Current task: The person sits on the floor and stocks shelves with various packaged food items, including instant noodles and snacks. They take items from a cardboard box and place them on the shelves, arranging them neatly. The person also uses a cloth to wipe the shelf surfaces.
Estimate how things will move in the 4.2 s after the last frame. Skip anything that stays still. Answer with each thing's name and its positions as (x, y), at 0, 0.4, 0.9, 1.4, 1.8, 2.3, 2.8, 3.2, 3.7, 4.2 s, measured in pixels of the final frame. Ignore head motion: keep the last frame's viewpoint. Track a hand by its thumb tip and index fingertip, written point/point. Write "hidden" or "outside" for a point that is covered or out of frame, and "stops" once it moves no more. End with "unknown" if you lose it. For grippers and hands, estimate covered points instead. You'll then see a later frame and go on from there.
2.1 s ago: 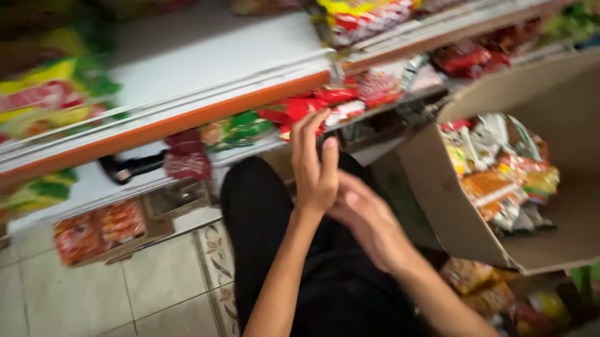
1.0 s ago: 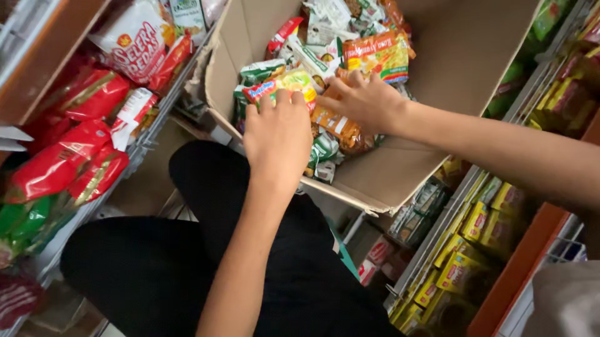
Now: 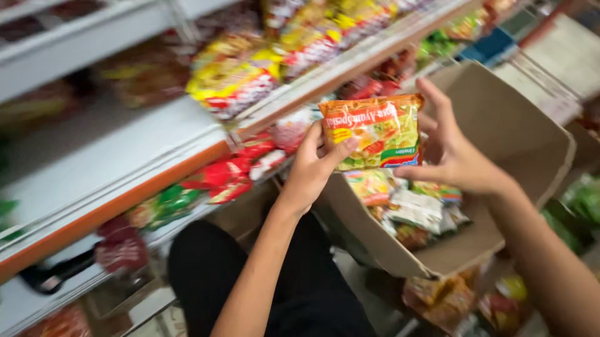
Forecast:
yellow-orange Indomie noodle packet: (372, 132) (222, 191) outside hidden outside outside stops
yellow-orange Indomie noodle packet: (437, 192) (437, 192) (437, 192) (437, 192) (437, 192) (437, 192) (437, 192) (431, 185) (440, 184) (384, 147)
left hand: (353, 142)/(348, 119) (167, 184)/(170, 136) outside unknown
right hand: (401, 174)/(420, 82) (266, 190)/(236, 113) outside outside outside (137, 21)/(130, 6) (458, 172)/(458, 169) (442, 194)/(451, 175) (445, 189)/(458, 173) (402, 176)/(415, 133)

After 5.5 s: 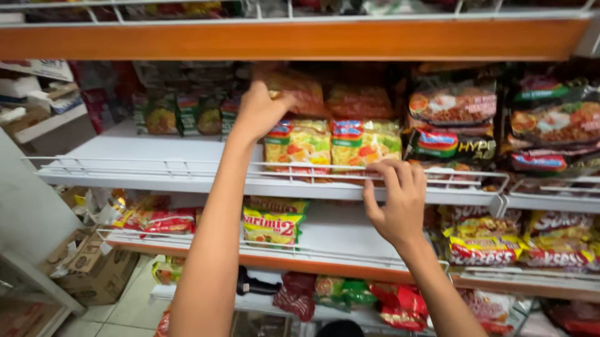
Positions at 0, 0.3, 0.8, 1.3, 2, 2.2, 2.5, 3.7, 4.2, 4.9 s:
yellow-orange Indomie noodle packet: (292, 92) (301, 100) (309, 97) (298, 95) stops
yellow-orange Indomie noodle packet: hidden hidden hidden hidden hidden outside outside outside (435, 294) (360, 86)
left hand: (297, 97)/(270, 83) (305, 117)/(286, 80) (319, 108)/(303, 72) (367, 132)/(357, 115) outside outside outside outside (422, 297)/(413, 263) (365, 116)/(342, 59)
right hand: (367, 182)/(372, 167) (369, 184)/(373, 167) (367, 187)/(373, 165) (380, 204)/(377, 170) outside outside outside outside (474, 323)/(493, 280) (429, 188)/(433, 176)

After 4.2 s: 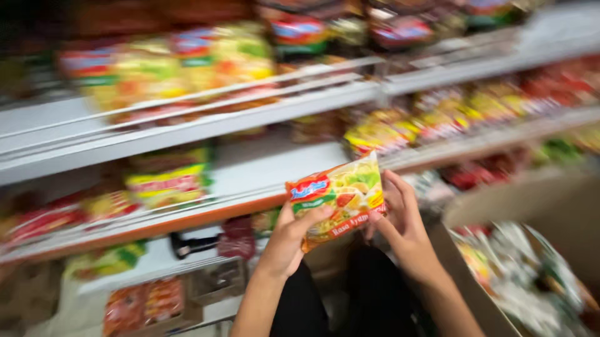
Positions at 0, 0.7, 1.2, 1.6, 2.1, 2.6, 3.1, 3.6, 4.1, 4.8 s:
yellow-orange Indomie noodle packet: (337, 199) outside outside outside hidden hidden hidden hidden hidden hidden
yellow-orange Indomie noodle packet: (579, 300) (579, 300) (579, 300) (579, 300) (579, 300) (579, 300) (568, 279) (567, 286) (585, 271) (516, 222)
left hand: (325, 207)/(317, 177) (206, 22)/outside (221, 24)/outside (225, 24)/outside (377, 155)/(377, 142) (518, 260)/(532, 260) (488, 272)/(503, 275) (501, 278)/(494, 278) (515, 273)/(510, 267) (503, 234)/(521, 234)
right hand: (372, 213)/(384, 170) (305, 96)/(306, 82) (301, 102)/(303, 91) (304, 98)/(306, 88) (373, 167)/(372, 151) (550, 306)/(546, 295) (589, 298)/(584, 295) (581, 307)/(577, 299) outside (513, 261)/(518, 247)

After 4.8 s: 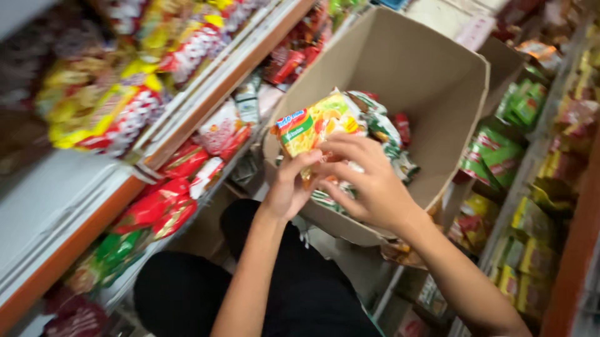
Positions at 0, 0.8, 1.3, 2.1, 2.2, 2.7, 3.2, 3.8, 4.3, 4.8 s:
yellow-orange Indomie noodle packet: (319, 126) outside hidden hidden hidden hidden hidden hidden hidden hidden
yellow-orange Indomie noodle packet: (312, 161) (312, 161) (312, 161) (312, 161) (312, 161) (312, 161) (312, 169) (318, 138) (165, 198) hidden
left hand: (310, 152)/(328, 136) outside unknown
right hand: (327, 182)/(323, 168) outside unknown

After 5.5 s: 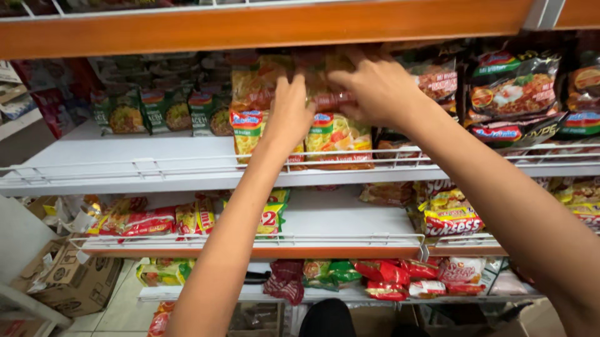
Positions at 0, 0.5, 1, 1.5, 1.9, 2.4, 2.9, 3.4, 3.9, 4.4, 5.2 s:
yellow-orange Indomie noodle packet: (328, 82) (344, 86) hidden hidden hidden hidden hidden hidden hidden hidden hidden
large open cardboard box: (530, 323) (530, 323) (530, 323) outside outside outside outside outside outside stops
left hand: (312, 103)/(303, 75) (339, 202)/(347, 192) (363, 297)/(366, 294) outside/(536, 326) outside/(545, 307) (528, 328)/(535, 304) (550, 326)/(553, 312) (534, 331)/(545, 313) outside outside outside
right hand: (342, 107)/(334, 82) (314, 293)/(306, 279) unknown

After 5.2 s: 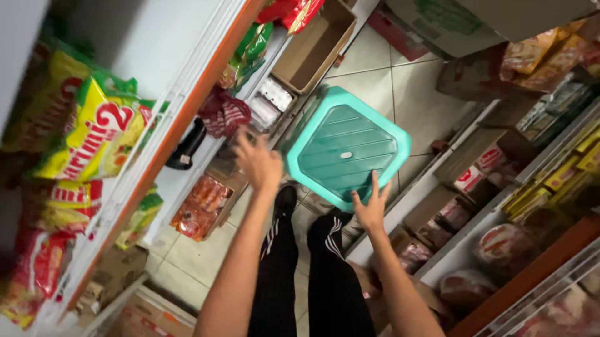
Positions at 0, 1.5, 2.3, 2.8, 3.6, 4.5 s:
large open cardboard box: (478, 21) (478, 21) (478, 21) (478, 21) outside outside
teal plastic stool: (347, 152) (322, 137) stops
red striped cloth: (225, 112) outside outside outside outside outside
left hand: (274, 156)/(267, 140) outside/(575, 260) outside outside outside outside
right hand: (354, 194)/(378, 172) outside/(527, 329) outside outside outside (563, 13)/(578, 14)

